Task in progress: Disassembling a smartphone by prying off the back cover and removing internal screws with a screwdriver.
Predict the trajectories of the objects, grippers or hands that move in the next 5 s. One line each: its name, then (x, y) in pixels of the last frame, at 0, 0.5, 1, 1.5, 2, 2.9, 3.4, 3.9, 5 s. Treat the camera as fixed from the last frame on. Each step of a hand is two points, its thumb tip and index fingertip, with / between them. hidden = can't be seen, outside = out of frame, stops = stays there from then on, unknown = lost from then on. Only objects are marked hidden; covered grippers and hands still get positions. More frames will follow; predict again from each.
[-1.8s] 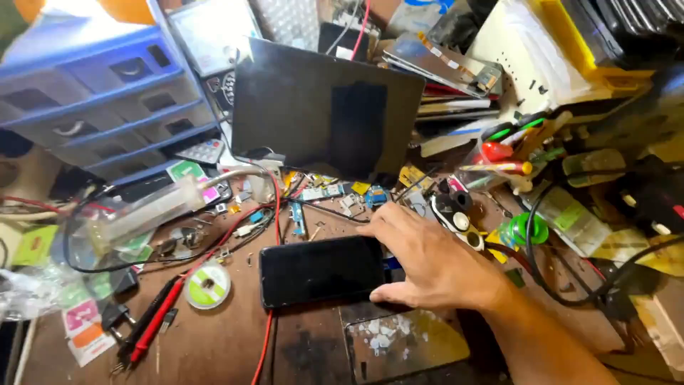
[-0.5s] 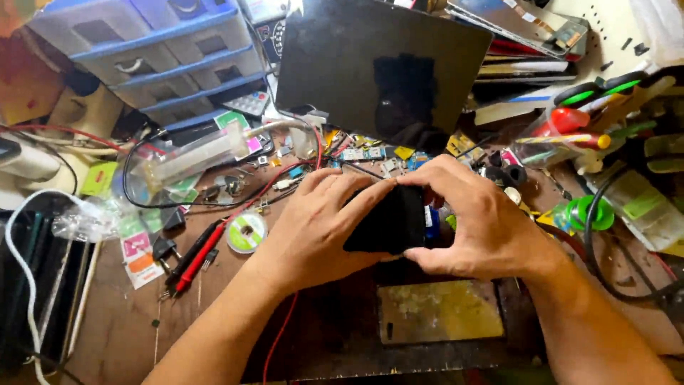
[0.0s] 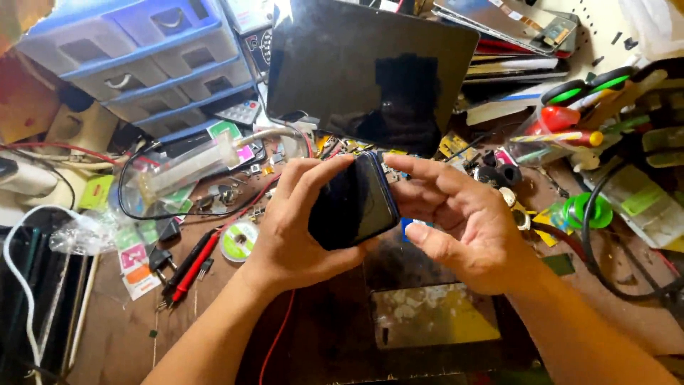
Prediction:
smartphone with black screen: (353, 205) (357, 210) (362, 217) (370, 215) (378, 215) (339, 158) (333, 166) stops
left hand: (374, 236)/(348, 159) (376, 243)/(345, 164) (388, 243)/(365, 171) (394, 239)/(377, 166) (402, 247)/(384, 165) (371, 159)/(279, 114) (369, 171)/(274, 104) (373, 172)/(281, 103) (371, 171)/(285, 104)
right hand: (411, 228)/(391, 164) (406, 229)/(383, 168) (404, 236)/(390, 185) (410, 221)/(398, 169) (393, 201)/(385, 169) (390, 219)/(400, 188) (407, 227)/(387, 190) (405, 232)/(384, 185) (401, 238)/(407, 207)

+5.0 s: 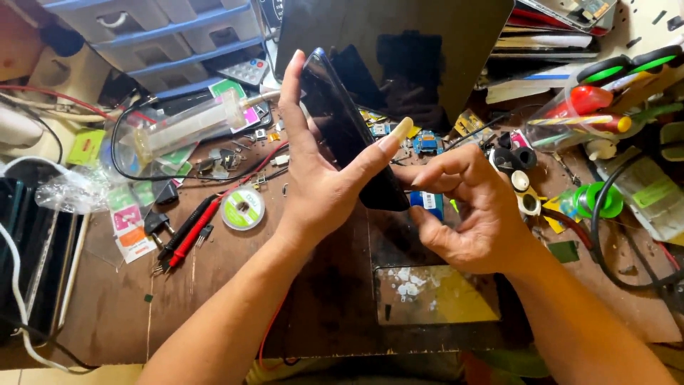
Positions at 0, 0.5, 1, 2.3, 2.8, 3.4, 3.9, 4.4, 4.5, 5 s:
smartphone with black screen: (347, 128) (348, 129) (356, 139) (397, 164) (410, 168) (408, 168) (409, 170) (411, 172) (412, 174) (415, 177)
left hand: (393, 138)/(302, 56) (393, 138)/(303, 57) (414, 165)/(303, 61) (420, 211)/(391, 86) (419, 230)/(412, 101) (406, 225)/(415, 101) (404, 226)/(415, 106) (406, 228)/(421, 110) (406, 230)/(422, 111) (405, 238)/(429, 119)
right hand: (414, 214)/(424, 182) (413, 215)/(427, 184) (419, 219)/(440, 197) (444, 167)/(448, 110) (440, 175)/(438, 118) (433, 177)/(441, 126) (434, 172)/(440, 129) (443, 164)/(444, 134) (445, 162)/(446, 135) (459, 160)/(453, 140)

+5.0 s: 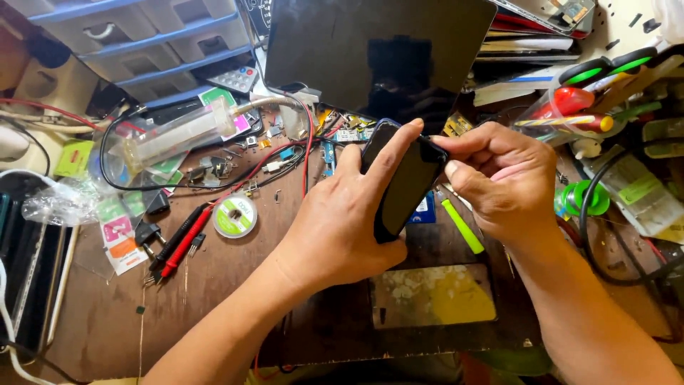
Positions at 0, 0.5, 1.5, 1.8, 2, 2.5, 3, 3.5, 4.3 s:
smartphone with black screen: (405, 181) (403, 180) (401, 199) (403, 207) (403, 211) (408, 219) (408, 213) (397, 123) (341, 156)
left hand: (397, 241)/(416, 123) (392, 238)/(414, 122) (357, 242)/(436, 160) (360, 249)/(436, 162) (356, 239)/(438, 161) (356, 233)/(441, 163) (360, 212)/(443, 165) (378, 169)/(298, 47) (335, 128)/(287, 99)
right hand: (447, 162)/(441, 143) (449, 158)/(441, 141) (454, 199)/(444, 161) (449, 206)/(427, 170) (455, 207)/(420, 169) (451, 201)/(433, 168) (449, 194)/(436, 182) (483, 147)/(477, 112) (423, 203)/(416, 181)

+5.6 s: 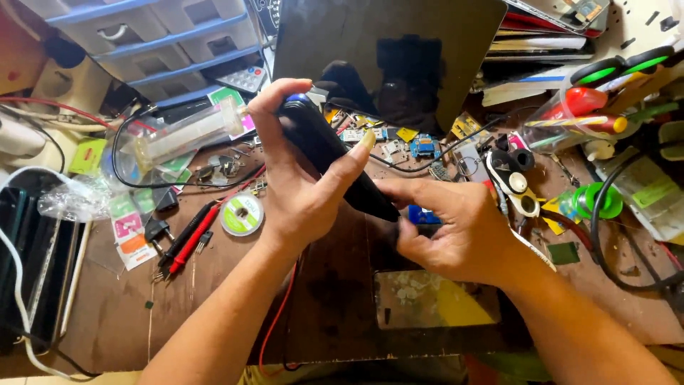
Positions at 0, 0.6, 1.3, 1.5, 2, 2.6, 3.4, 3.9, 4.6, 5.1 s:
smartphone with black screen: (337, 157) (330, 153) (323, 158) (325, 162) (320, 167) (321, 170) (328, 146) (331, 143) (391, 180) (407, 183)
blue phone back cover: hidden hidden (323, 158) (325, 162) (320, 167) (321, 169) (331, 142) (333, 140) hidden hidden
left hand: (363, 144)/(306, 88) (350, 136)/(295, 87) (277, 149)/(258, 77) (233, 140)/(282, 87) (232, 133)/(290, 105) (250, 126)/(295, 103) (392, 168)/(290, 103) (389, 162)/(270, 98) (429, 213)/(353, 114) (419, 210)/(386, 130)
right hand: (410, 217)/(382, 183) (407, 215)/(378, 178) (382, 234)/(389, 150) (375, 231)/(387, 153) (370, 235)/(384, 176) (377, 235)/(382, 190) (413, 201)/(388, 179) (414, 194)/(381, 167) (423, 208)/(424, 162) (434, 212)/(437, 160)

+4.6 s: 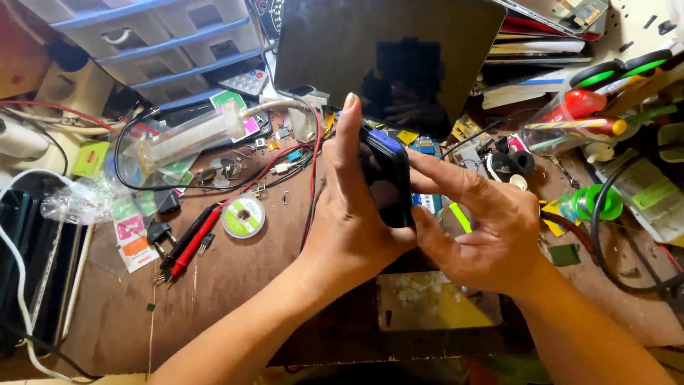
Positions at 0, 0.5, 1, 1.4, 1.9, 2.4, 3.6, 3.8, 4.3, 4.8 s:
smartphone with black screen: (385, 179) (401, 181) (403, 179) (413, 180) (415, 179) (419, 179) (360, 153) (352, 148) (358, 155) (365, 159)
left hand: (423, 211)/(346, 113) (413, 209)/(379, 129) (411, 213)/(393, 128) (403, 213)/(415, 140) (395, 195)/(424, 152) (367, 166)/(452, 175) (362, 143)/(309, 99) (367, 142)/(289, 94) (410, 169)/(308, 82) (410, 177)/(337, 104)
right hand: (416, 206)/(417, 160) (428, 210)/(429, 158) (428, 210)/(439, 158) (450, 204)/(453, 169) (459, 214)/(456, 167) (429, 194)/(440, 166) (418, 188)/(417, 160) (433, 183)/(424, 154) (421, 200)/(407, 184) (416, 205)/(404, 190)

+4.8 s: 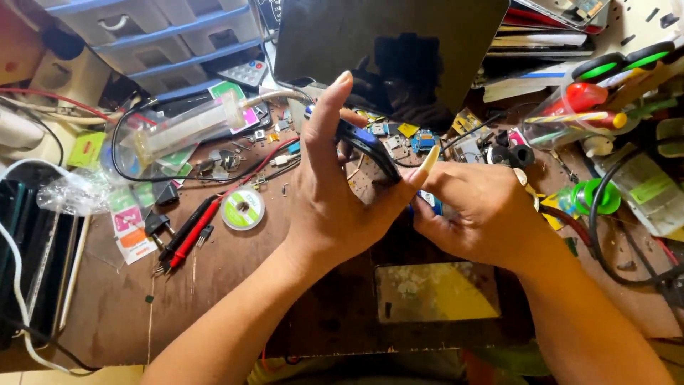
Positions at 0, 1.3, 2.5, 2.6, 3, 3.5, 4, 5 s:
smartphone with black screen: (369, 150) (355, 166) (353, 164) (350, 161) (348, 161) (348, 170) (344, 185) (363, 166)
blue phone back cover: (371, 143) (355, 162) (353, 149) (352, 145) (354, 138) (364, 144) (361, 161) (375, 137)
left hand: (414, 169)/(342, 93) (404, 169)/(318, 91) (392, 174)/(296, 76) (389, 172)/(295, 75) (391, 165)/(304, 83) (346, 151)/(309, 87) (256, 135)/(331, 94) (270, 130)/(366, 107)
right hand: (419, 198)/(407, 182) (414, 200)/(391, 169) (435, 203)/(414, 174) (436, 198)/(414, 171) (437, 190)/(417, 164) (427, 193)/(414, 162) (416, 217)/(411, 188) (439, 171)/(433, 146)

